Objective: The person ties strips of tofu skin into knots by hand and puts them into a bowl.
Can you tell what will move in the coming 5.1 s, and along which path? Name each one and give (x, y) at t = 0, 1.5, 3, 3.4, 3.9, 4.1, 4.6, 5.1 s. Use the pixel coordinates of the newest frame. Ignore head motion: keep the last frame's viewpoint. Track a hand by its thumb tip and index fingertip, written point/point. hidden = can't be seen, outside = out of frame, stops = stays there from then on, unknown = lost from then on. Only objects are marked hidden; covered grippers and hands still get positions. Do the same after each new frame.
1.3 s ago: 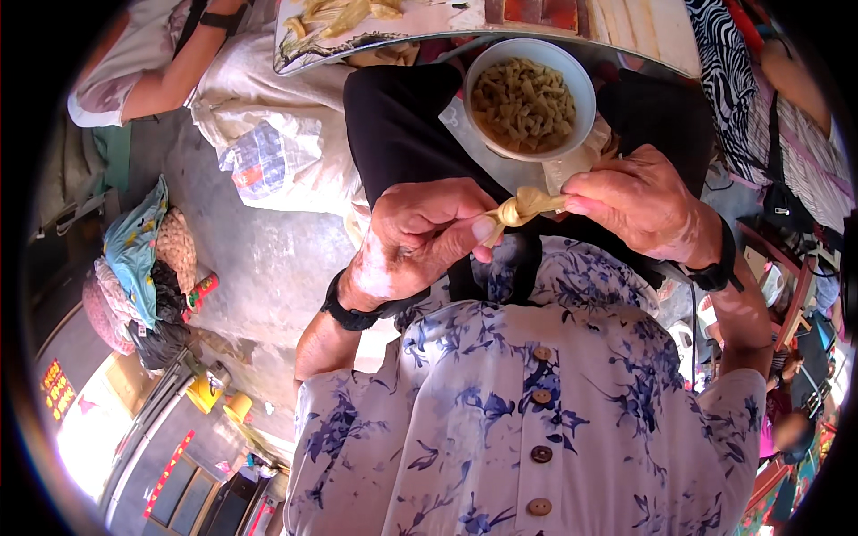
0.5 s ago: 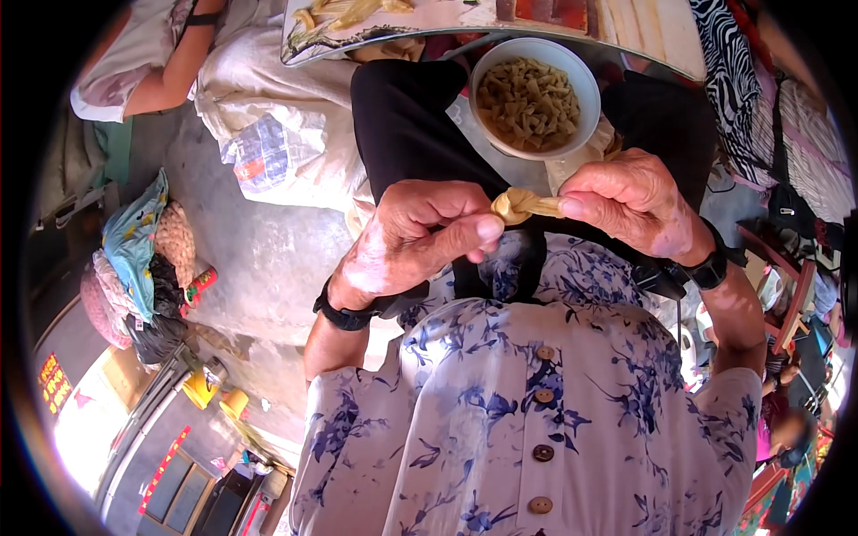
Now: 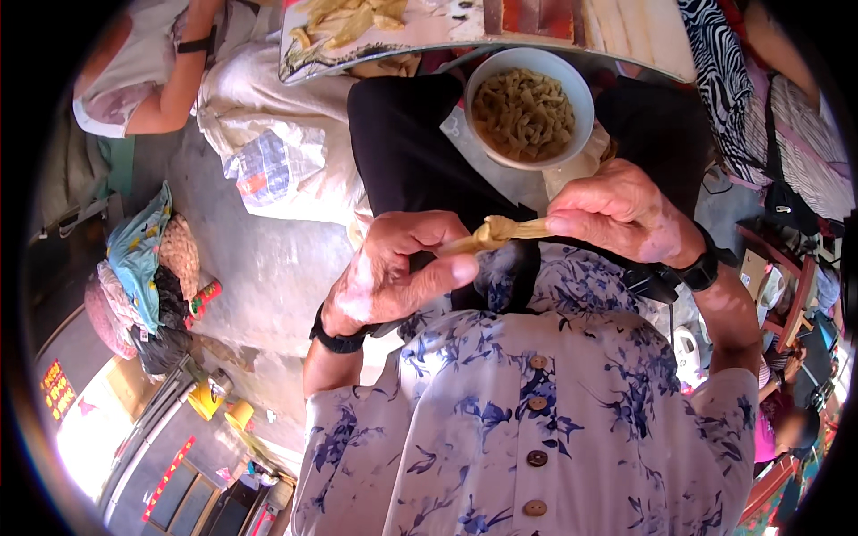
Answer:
short knotted tofu skin strip: (497, 232) (551, 136) (504, 128) (512, 136) (506, 141) (507, 146) stops
left hand: (473, 261)/(462, 262) (516, 168)/(537, 123) (501, 160)/(507, 136) (495, 180)/(521, 159) (476, 141)/(478, 124) (479, 138)/(480, 123) (491, 158)/(497, 141) (487, 154)/(496, 136)
right hand: (555, 228)/(561, 220) (564, 170)/(556, 185) (515, 155)/(504, 162) (521, 138)/(504, 157) (513, 145)/(502, 156) (510, 155)/(502, 153) (502, 167)/(505, 160) (507, 163)/(517, 166)

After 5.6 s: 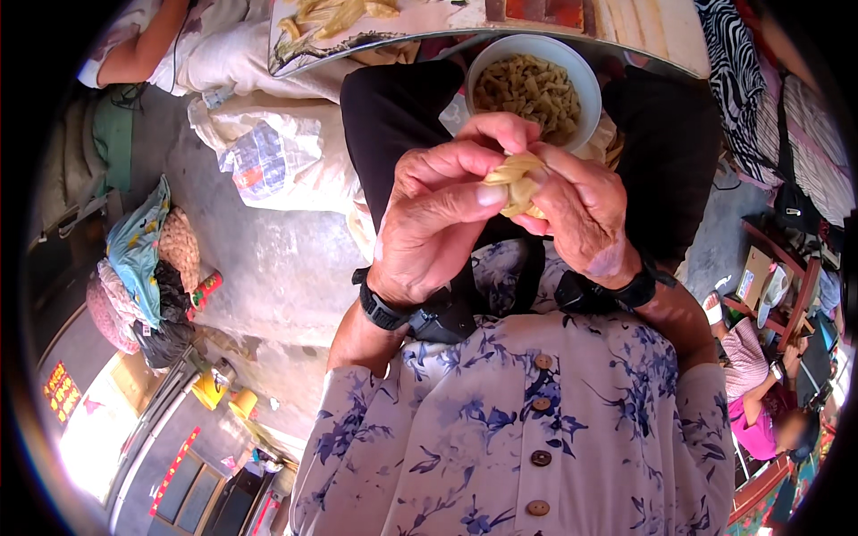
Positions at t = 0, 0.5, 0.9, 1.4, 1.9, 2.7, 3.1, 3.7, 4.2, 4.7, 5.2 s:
short knotted tofu skin strip: (517, 182) (528, 165) (518, 167) (526, 164) (523, 166) (522, 190) (542, 170) (540, 174) (545, 182) (532, 204) (529, 196)
left hand: (495, 193)/(511, 167) (488, 174)/(495, 192) (511, 164)/(527, 162) (501, 163)/(523, 142) (503, 160)/(529, 148) (504, 182)/(498, 225) (368, 173)/(373, 217) (493, 169)/(512, 138) (518, 193)/(519, 194) (519, 212)/(521, 211) (508, 209)/(525, 191)
right hand: (528, 174)/(512, 167) (539, 171)/(534, 145) (523, 190)/(527, 139) (526, 173)/(538, 153) (539, 175)/(543, 159) (553, 200)/(554, 187) (585, 184)/(586, 175) (581, 195)/(584, 185) (553, 201)/(555, 177) (551, 197)/(545, 192) (547, 210)/(559, 193)

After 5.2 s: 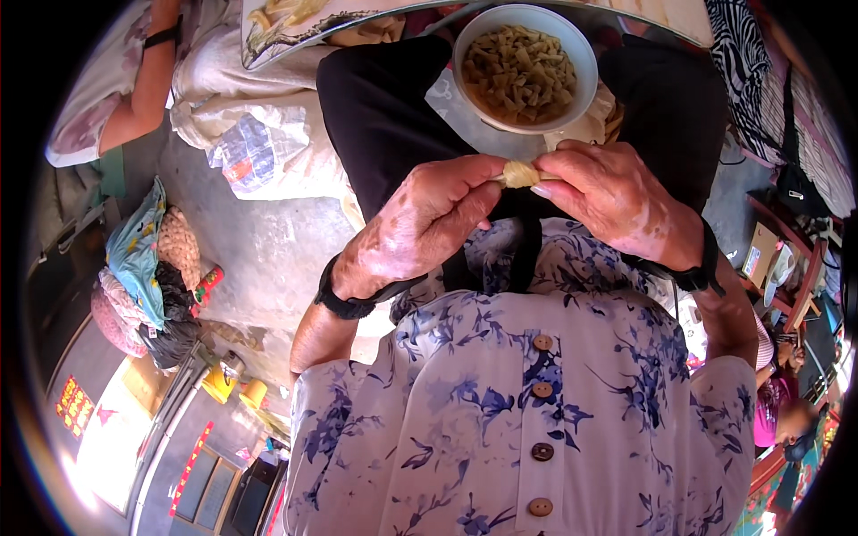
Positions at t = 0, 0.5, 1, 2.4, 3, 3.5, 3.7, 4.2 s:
short knotted tofu skin strip: (520, 174) (513, 205) (546, 190) outside outside hidden hidden hidden
left hand: (497, 190)/(516, 170) (473, 217)/(484, 206) (534, 206)/(537, 186) outside outside (473, 69)/(475, 34) (400, 81)/(407, 56) (384, 102)/(391, 79)
right hand: (540, 189)/(553, 171) (558, 213)/(561, 196) (561, 197)/(568, 185) outside outside/(604, 1) (634, 65)/(629, 47) (738, 81)/(731, 68) (622, 143)/(619, 142)

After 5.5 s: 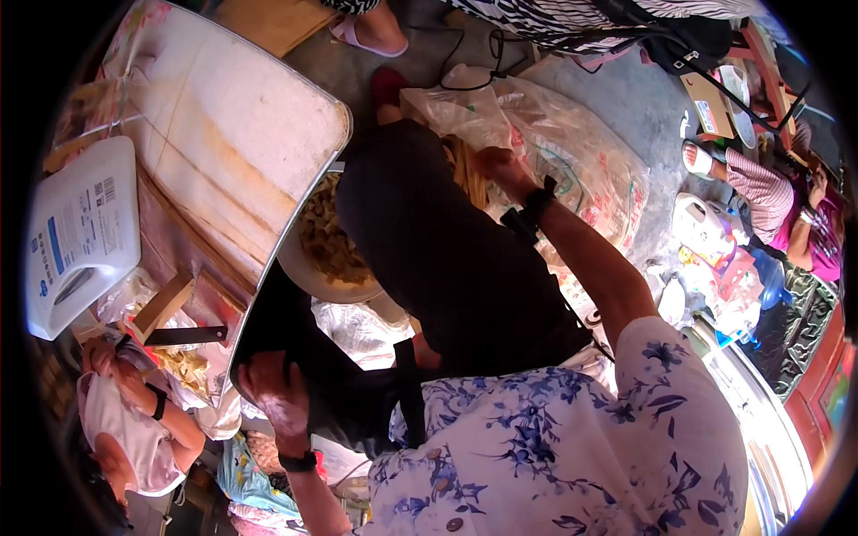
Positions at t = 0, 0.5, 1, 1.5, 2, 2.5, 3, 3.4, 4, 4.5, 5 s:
long tofu skin strip: hidden hidden (410, 332) (355, 426) (283, 432) (325, 462) (377, 438) (366, 444) (365, 409) (359, 400) (291, 417)
left hand: (288, 360)/(279, 347) (418, 284)/(417, 256) (407, 355)/(407, 339) (320, 498)/(316, 489) (245, 497)/(241, 491) (321, 461)/(313, 458) (366, 429)/(352, 425) (335, 454)/(322, 453) (358, 423)/(347, 405) (344, 414)/(344, 405) (261, 444)/(282, 443)
right hand: (479, 162)/(475, 159) (464, 246)/(444, 237) (466, 253)/(444, 244) (467, 255)/(444, 245) (479, 226)/(457, 214) (506, 151)/(481, 135) (400, 441)/(368, 422) (428, 426)/(402, 404) (381, 415)/(373, 397) (373, 399)/(382, 384) (326, 405)/(339, 396)

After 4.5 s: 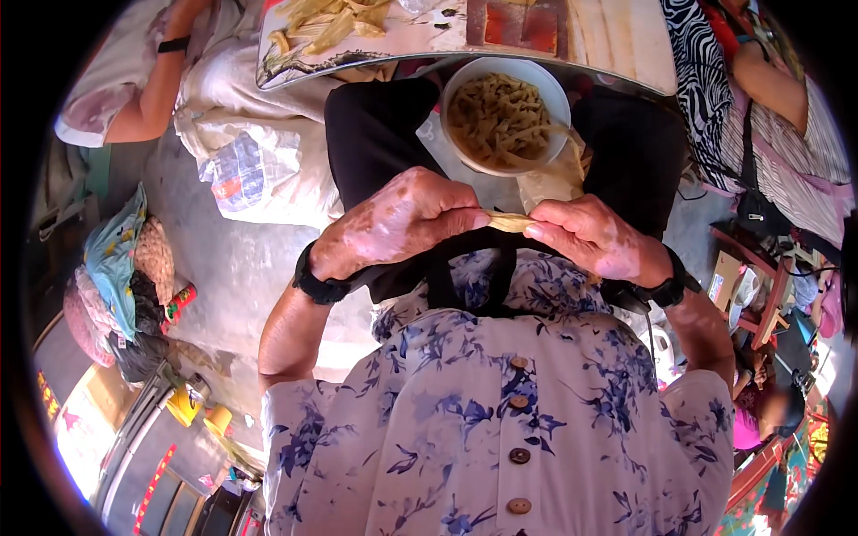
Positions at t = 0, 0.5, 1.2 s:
long tofu skin strip: (509, 222) (467, 156) (501, 155)
left hand: (485, 219)/(468, 217) (391, 135)/(414, 166) (500, 193)/(510, 178)
right hand: (532, 232)/(543, 228) (510, 188)/(508, 198) (512, 169)/(500, 186)

